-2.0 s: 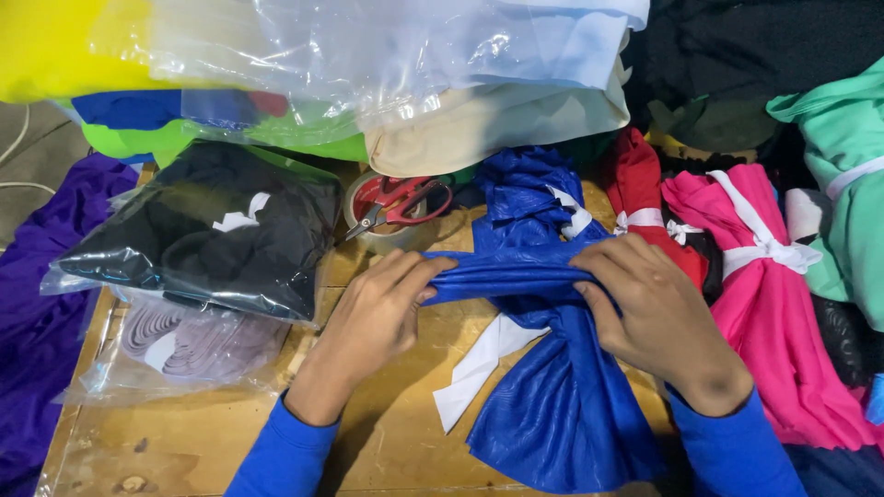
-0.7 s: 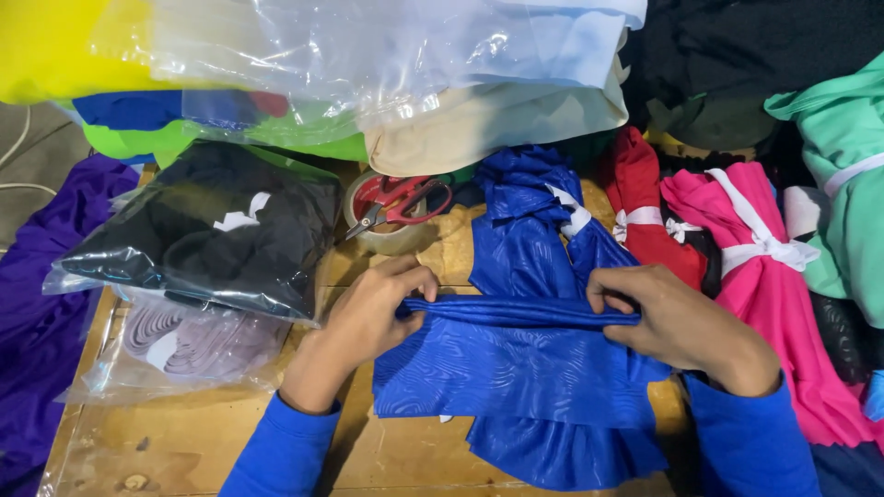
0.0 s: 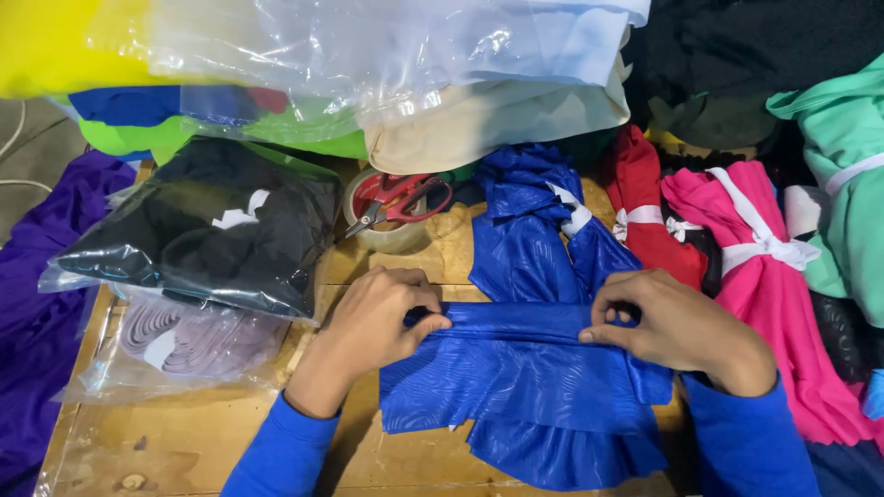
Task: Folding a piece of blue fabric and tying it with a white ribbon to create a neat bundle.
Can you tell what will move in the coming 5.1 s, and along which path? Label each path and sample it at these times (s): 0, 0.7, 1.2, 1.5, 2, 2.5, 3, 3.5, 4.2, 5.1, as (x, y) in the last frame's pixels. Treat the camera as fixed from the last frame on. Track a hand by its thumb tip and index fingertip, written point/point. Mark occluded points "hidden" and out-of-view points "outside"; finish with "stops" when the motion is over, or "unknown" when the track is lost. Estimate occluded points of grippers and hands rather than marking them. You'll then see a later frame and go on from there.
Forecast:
folded blue fabric piece: (517, 359) (523, 363) (525, 311) (520, 246) (517, 289) (512, 282) (511, 281) (511, 280) (509, 276) (526, 342)
left hand: (453, 323)/(436, 316) (443, 350)/(450, 323) (441, 296)/(450, 275) (411, 288)/(440, 268) (455, 337)/(442, 313) (439, 301)/(437, 279) (453, 341)/(452, 301) (468, 327)/(450, 293) (446, 315)/(447, 288) (431, 296)/(457, 295)
right hand: (579, 341)/(595, 336) (584, 351)/(591, 320) (610, 290)/(613, 276) (639, 280)/(622, 266) (592, 317)/(586, 305) (586, 297)/(589, 286) (586, 326)/(562, 287) (595, 322)/(565, 284) (600, 310)/(572, 278) (626, 315)/(604, 296)

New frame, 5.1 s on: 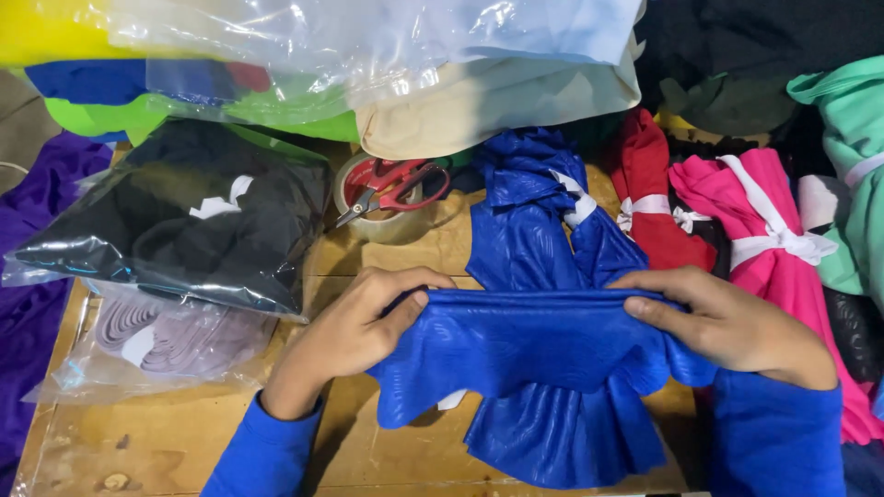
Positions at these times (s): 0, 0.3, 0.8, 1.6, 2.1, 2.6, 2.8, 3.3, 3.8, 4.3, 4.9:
folded blue fabric piece: (528, 338) (520, 332) (516, 317) (516, 327) (519, 326) (521, 332) (524, 336) (520, 300) stops
left hand: (429, 292)/(456, 290) (448, 316)/(439, 306) (424, 296)/(425, 273) (410, 338)/(424, 316) (462, 322)/(455, 280) (462, 333)/(452, 311) (458, 340)/(454, 313) (462, 315)/(457, 294) (450, 323)/(452, 293) (456, 303)/(453, 277) (443, 312)/(476, 259)
right hand: (631, 310)/(608, 289) (603, 321)/(587, 282) (607, 302)/(595, 281) (590, 326)/(601, 310) (581, 315)/(583, 287) (582, 327)/(591, 307) (582, 334)/(595, 313) (594, 295)/(589, 272) (597, 321)/(593, 300) (592, 299)/(581, 274) (586, 300)/(559, 262)

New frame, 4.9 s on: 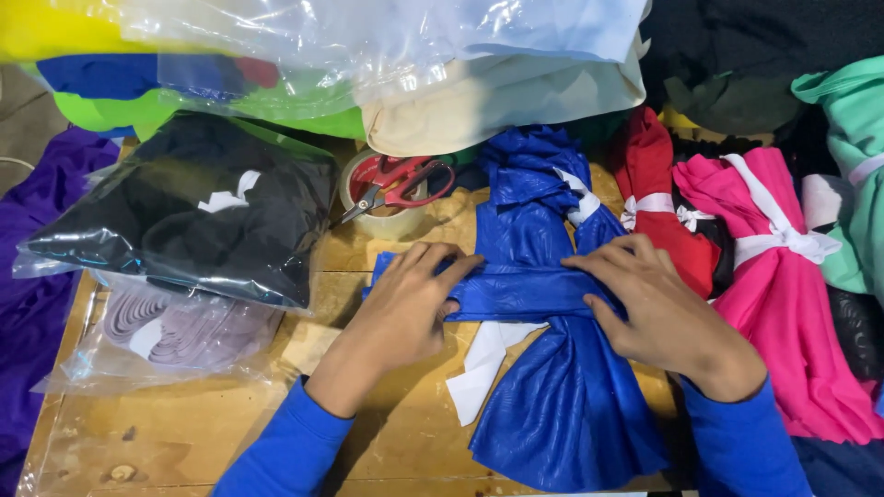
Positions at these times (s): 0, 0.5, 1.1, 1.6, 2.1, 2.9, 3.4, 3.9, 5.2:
folded blue fabric piece: (522, 291) (519, 301) (528, 330) (518, 304) (511, 286) (522, 275) (514, 350) stops
white ribbon: (482, 360) (482, 360) (482, 360) (482, 360) (492, 325) (688, 353) (615, 320) (525, 314) (507, 286)
left hand: (447, 309)/(480, 258) (444, 308)/(454, 288) (469, 274)/(502, 269) (467, 299)/(505, 248) (475, 337)/(472, 322) (484, 321)/(519, 333) (533, 311)/(548, 321) (487, 323)/(544, 309) (518, 272)/(531, 281)
right hand: (589, 299)/(562, 261) (586, 307)/(580, 285) (557, 413)/(557, 360) (518, 328)/(544, 319) (513, 323)/(550, 331) (518, 339)/(548, 335) (616, 328)/(611, 294) (617, 304)/(612, 300) (523, 283)/(507, 283)

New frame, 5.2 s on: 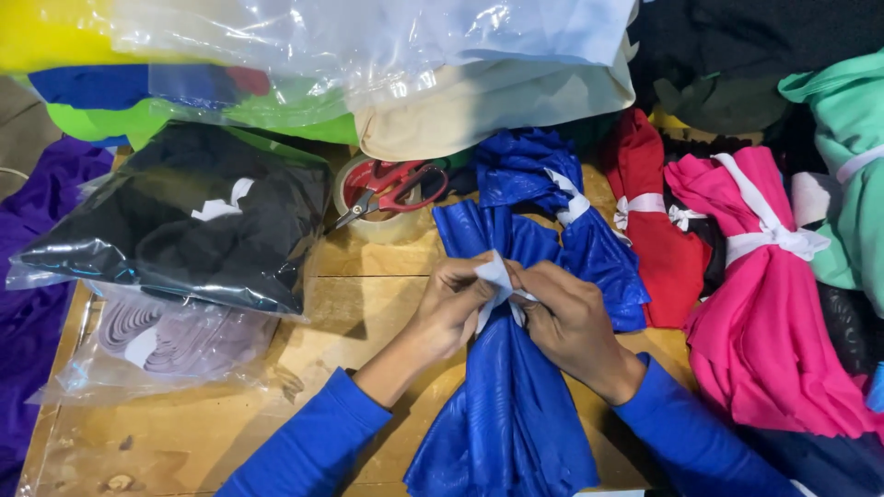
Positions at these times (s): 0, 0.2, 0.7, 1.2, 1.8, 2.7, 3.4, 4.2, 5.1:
folded blue fabric piece: (500, 345) (500, 345) (500, 345) (500, 345) (500, 345) (500, 345) (500, 345) (500, 345) (529, 323)
gathered stack of blue fabric: (497, 414) (497, 414) (497, 414) (497, 414) (497, 414) (497, 414) (497, 414) (497, 414) (536, 378)
white ribbon: (499, 287) (501, 292) (532, 277) (511, 266) (514, 270) (509, 276) (501, 284) (499, 279) (515, 264)
left hand: (510, 272)/(522, 282) (498, 279)/(515, 290) (515, 280)/(519, 302) (517, 286)/(520, 280) (524, 305)/(531, 275) (518, 298)/(525, 255) (503, 281)/(501, 250) (468, 259)/(468, 242) (431, 239)/(434, 254)
right hand: (515, 284)/(499, 284) (520, 277)/(515, 276) (545, 255)/(543, 231) (518, 269)/(518, 268) (534, 256)/(541, 250) (516, 301)/(519, 310) (504, 314)/(519, 315) (535, 267)/(522, 268) (590, 238)/(609, 269)

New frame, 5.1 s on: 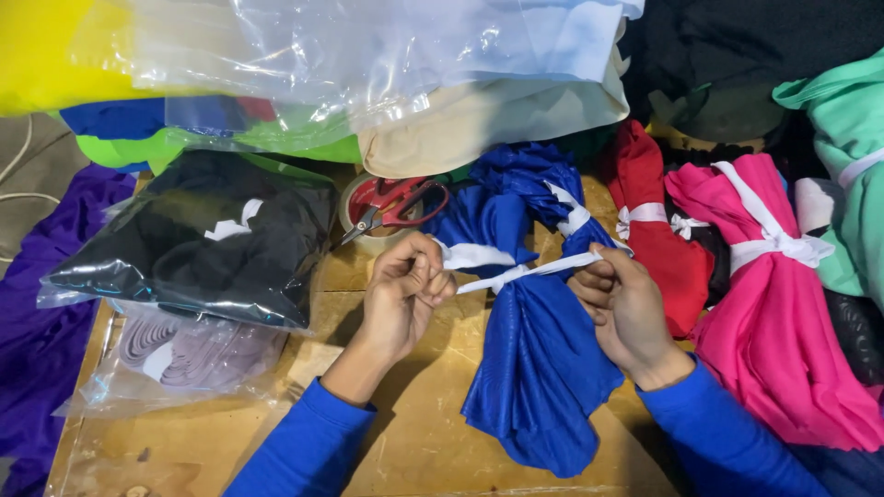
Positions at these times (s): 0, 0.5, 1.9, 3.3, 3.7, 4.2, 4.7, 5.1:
folded blue fabric piece: (528, 331) (535, 335) (518, 341) (510, 341) (509, 341) (511, 342) (504, 343) (502, 342)
gathered stack of blue fabric: (536, 387) (549, 391) (537, 404) (515, 427) (507, 433) (503, 438) (505, 435) (509, 430)
white ribbon: (514, 273) (514, 280) (508, 305) (524, 311) (531, 308) (545, 300) (506, 313) (515, 317)
left hand: (431, 251)/(435, 265) (440, 260)/(456, 253) (480, 297)/(491, 293) (518, 357)/(523, 302) (512, 362)/(518, 307) (519, 369)/(517, 317) (533, 346)/(517, 275) (521, 343)/(525, 298)
right hand: (589, 246)/(609, 277) (580, 244)/(597, 276) (534, 295)/(534, 308) (530, 294)/(529, 318) (546, 285)/(545, 309) (573, 268)/(575, 299) (520, 307)/(528, 303) (521, 305)/(551, 344)

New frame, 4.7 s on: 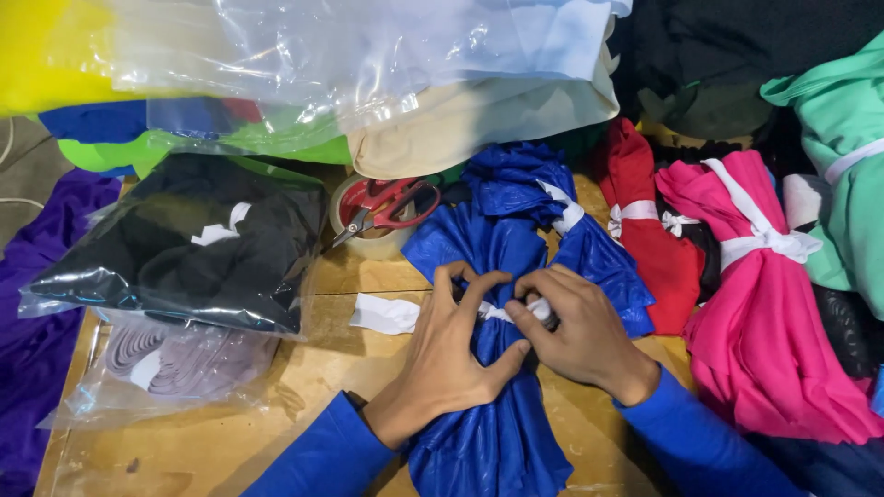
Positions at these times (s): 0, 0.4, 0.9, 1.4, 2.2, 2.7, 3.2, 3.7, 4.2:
folded blue fabric piece: (495, 342) (493, 341) (499, 337) (501, 334) (512, 358) stops
gathered stack of blue fabric: (497, 435) (501, 429) (498, 431) (497, 428) (520, 418) stops
white ribbon: (497, 312) (506, 316) (519, 306) (519, 304) (505, 302) (502, 304) (500, 297) (498, 304) (491, 301)
left hand: (524, 345)/(507, 274) (512, 343)/(515, 297) (523, 343)/(523, 298) (521, 342)/(519, 302) (469, 297)/(480, 283) (464, 284)/(480, 275) (478, 295)/(499, 279) (512, 325)/(514, 287) (491, 309)/(496, 297)
right hand: (511, 306)/(519, 301) (512, 304)/(542, 342) (533, 288)/(578, 315) (538, 284)/(578, 311) (533, 280)/(558, 313) (540, 284)/(538, 315) (541, 287)/(523, 294) (515, 302)/(504, 305) (507, 292)/(505, 294)

